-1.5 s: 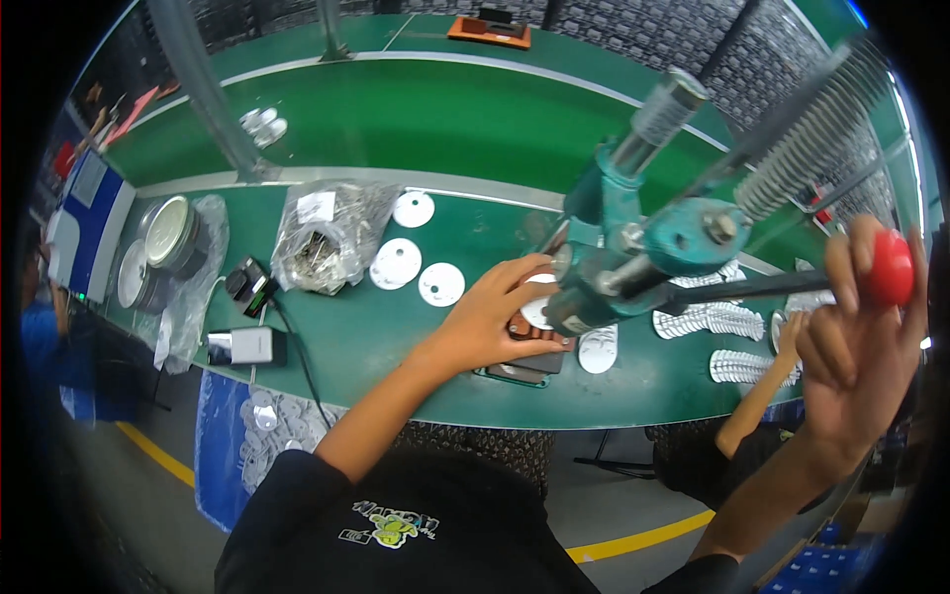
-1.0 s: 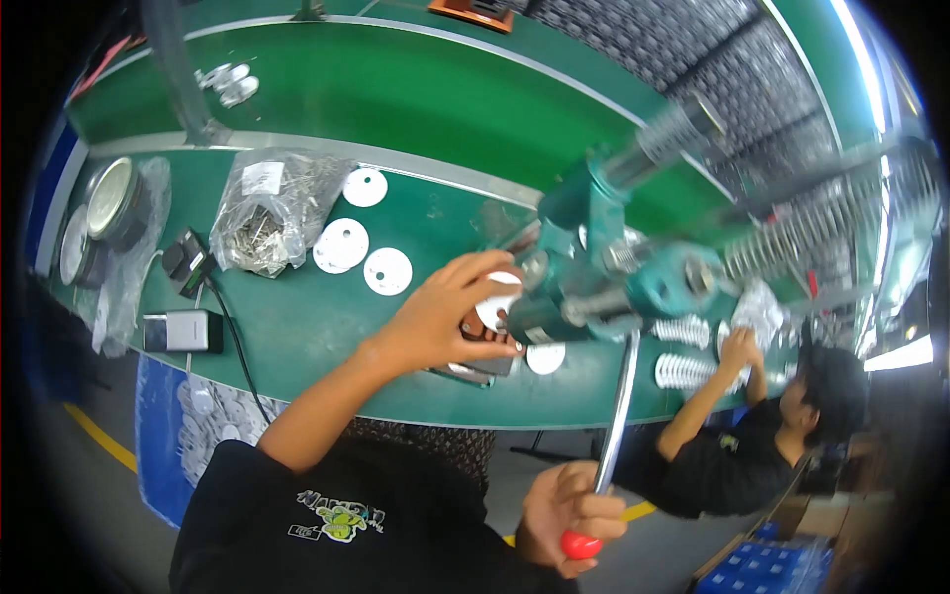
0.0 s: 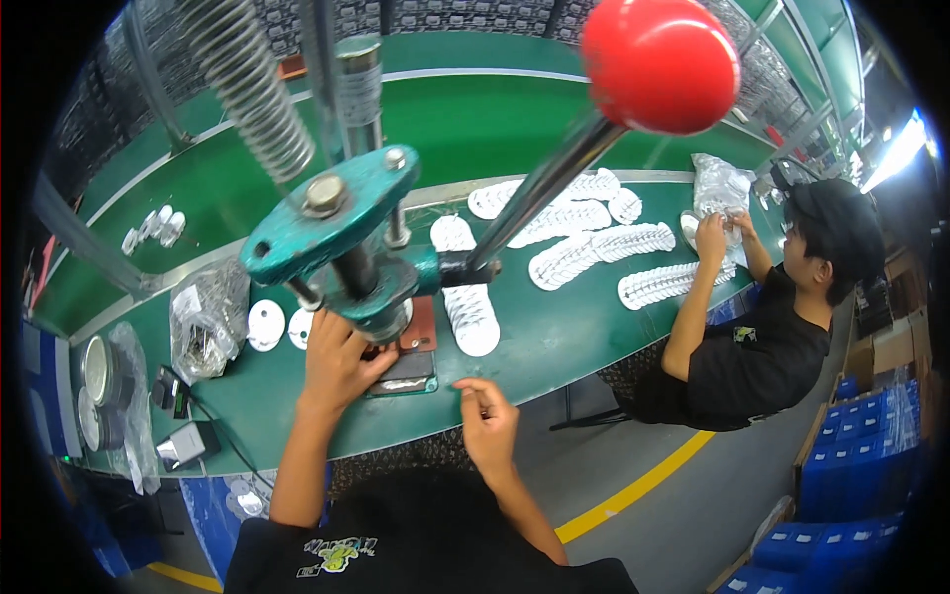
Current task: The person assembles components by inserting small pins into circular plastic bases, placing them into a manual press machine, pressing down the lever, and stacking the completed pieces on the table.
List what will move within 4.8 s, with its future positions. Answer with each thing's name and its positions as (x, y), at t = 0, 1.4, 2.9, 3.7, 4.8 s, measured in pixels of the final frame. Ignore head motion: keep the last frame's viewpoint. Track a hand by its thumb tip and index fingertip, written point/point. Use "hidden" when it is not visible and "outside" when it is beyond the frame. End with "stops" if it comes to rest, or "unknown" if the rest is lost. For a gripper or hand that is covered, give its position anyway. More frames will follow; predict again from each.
white round plastic base: (301, 328) (301, 328) (374, 433) (398, 429) (406, 428)
small metal pin: hidden hidden (436, 448) (397, 420) (400, 420)
left hand: (389, 350)/(380, 331) (401, 420)/(401, 406) (351, 403)/(384, 400) (385, 409)/(413, 407) (401, 423)/(416, 409)
right hand: (465, 391)/(458, 385) (476, 368)/(510, 337) (443, 433)/(441, 419) (407, 445)/(413, 435) (409, 446)/(417, 430)

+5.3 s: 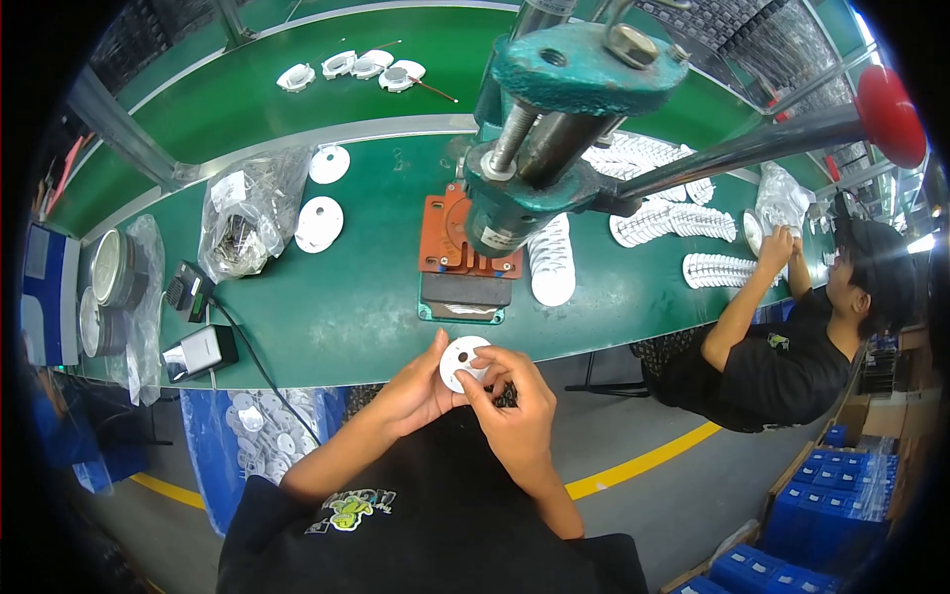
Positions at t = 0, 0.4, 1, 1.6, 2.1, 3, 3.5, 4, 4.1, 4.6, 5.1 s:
press lever with red knob: (779, 141) (779, 141) (779, 141) (779, 141) (779, 141) (690, 318) (699, 311) (690, 321) (765, 233) (777, 172) (777, 172)
white round plastic base: (465, 364) (466, 352) (483, 309) (471, 229) (482, 245) (492, 226) (496, 230) (474, 218) (474, 217) (474, 300) (475, 378)
left hand: (438, 330)/(485, 350) (443, 331)/(474, 323) (436, 350)/(443, 314) (426, 329)/(429, 313) (510, 279)/(489, 204) (485, 272)/(500, 211) (489, 267)/(500, 208) (486, 265)/(491, 216) (486, 267)/(490, 220) (480, 272)/(485, 229) (485, 401)/(481, 362)
right hand: (460, 378)/(478, 355) (451, 376)/(476, 349) (493, 344)/(494, 325) (491, 290)/(498, 255) unknown

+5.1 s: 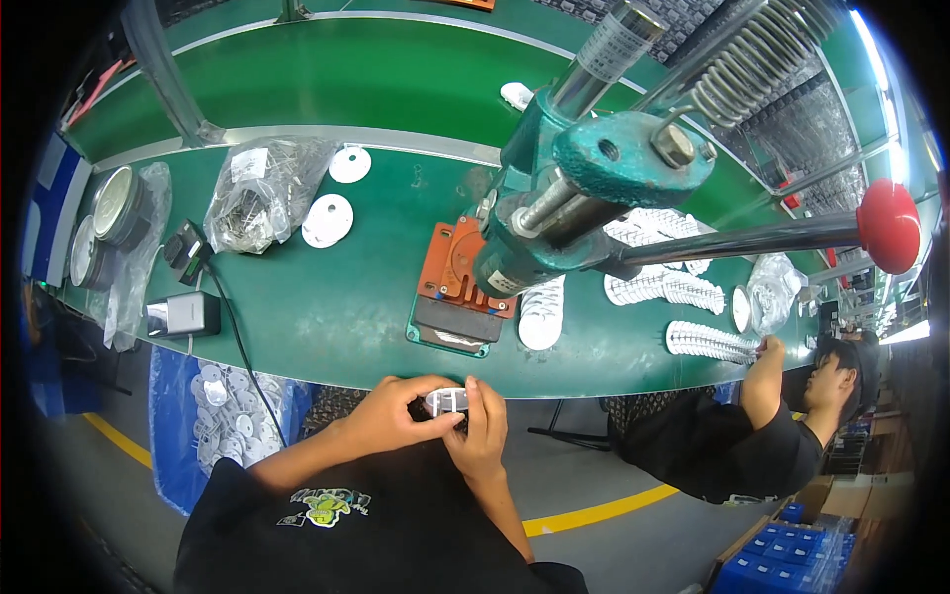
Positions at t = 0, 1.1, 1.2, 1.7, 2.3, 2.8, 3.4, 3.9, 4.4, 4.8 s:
white round plastic base: (447, 402) (540, 343) stops
left hand: (453, 426)/(455, 387) (260, 226)/(259, 203) (259, 230)/(259, 205) (260, 247)/(266, 218) (255, 234)/(262, 213) (225, 222)/(237, 196) (216, 206)/(228, 190) (218, 204)/(233, 188) (233, 214)/(241, 195) (248, 209)/(255, 197)
right hand: (435, 407)/(468, 382) (518, 345)/(570, 334) (518, 345)/(570, 334) (527, 345)/(568, 334) (530, 346)/(567, 334) (515, 340)/(557, 329) (513, 333)/(559, 323) (515, 332)/(568, 322) (507, 331)/(565, 320) (517, 330)/(572, 320)

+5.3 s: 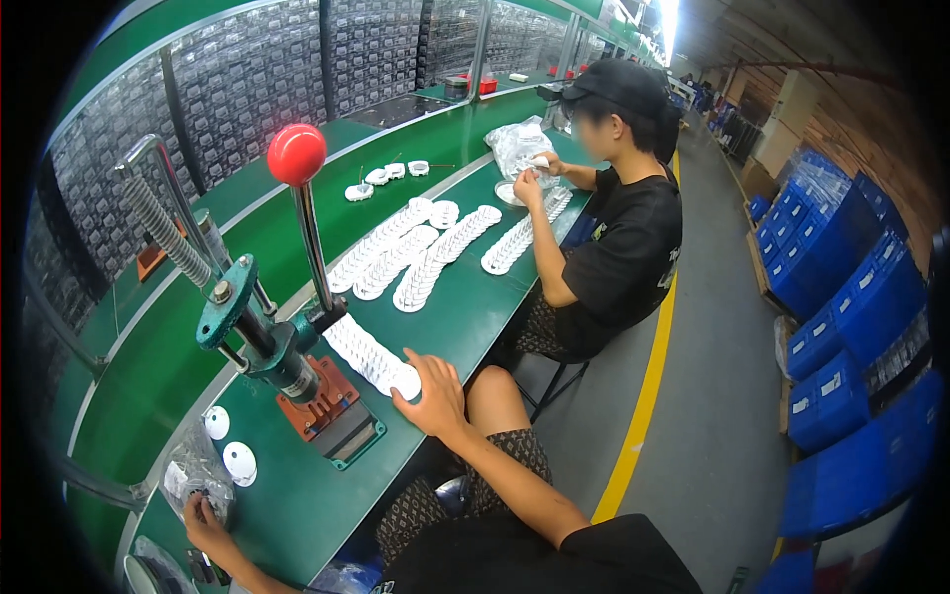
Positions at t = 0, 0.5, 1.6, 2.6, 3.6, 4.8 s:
white round plastic base: (239, 462) (239, 462) (239, 462) (239, 462) (234, 462) (397, 479)
small metal pins: hidden hidden (191, 502) hidden (477, 455) hidden
left hand: (200, 500)/(195, 495) (208, 524)/(202, 518) (198, 514)/(192, 509) (424, 478)/(422, 449) (231, 467)/(208, 457) (390, 467)/(387, 456)
right hand: (398, 390)/(411, 351) (398, 403)/(404, 366) (426, 390)/(431, 362) (415, 421)/(433, 431) (479, 440)/(460, 439) (425, 431)/(407, 440)

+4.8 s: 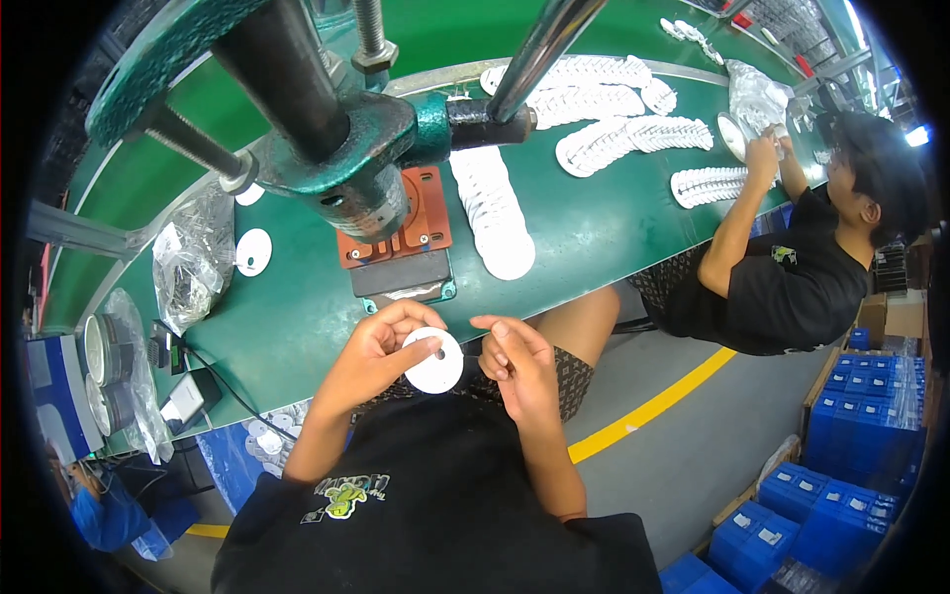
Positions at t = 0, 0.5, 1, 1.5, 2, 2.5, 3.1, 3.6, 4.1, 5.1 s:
white round plastic base: (432, 359) (427, 345) (418, 347) (419, 348) (423, 347) (424, 362) (416, 352) (417, 383) (425, 348) (399, 245)
left hand: (435, 345)/(438, 327) (437, 335)/(439, 315) (428, 336)/(428, 315) (430, 337)/(431, 314) (435, 337)/(435, 315) (441, 352)/(440, 332) (426, 340)/(433, 325) (434, 338)/(414, 345) (429, 382)/(420, 321) (412, 258)/(394, 201)
right hand: (501, 325)/(472, 318) (482, 336)/(464, 322) (463, 338)/(461, 329) (461, 343)/(460, 332) (461, 347)/(462, 338) (449, 366)/(459, 355) (484, 353)/(475, 354) (448, 362)/(443, 375) (446, 341)/(444, 355) (469, 340)/(449, 356)

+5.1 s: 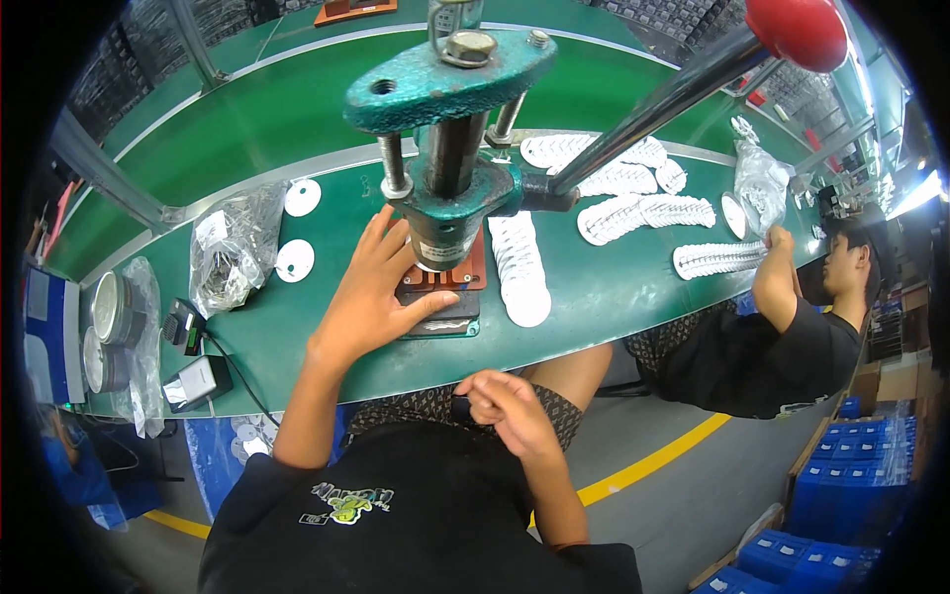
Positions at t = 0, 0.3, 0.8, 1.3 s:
press lever with red knob: (683, 97) (683, 97) (666, 171) (614, 358)
white round plastic base: (434, 283) (432, 255) stops
right hand: (482, 377)/(461, 389) (598, 262)/(568, 256) (858, 125)/(777, 128) (677, 545)/(649, 444)

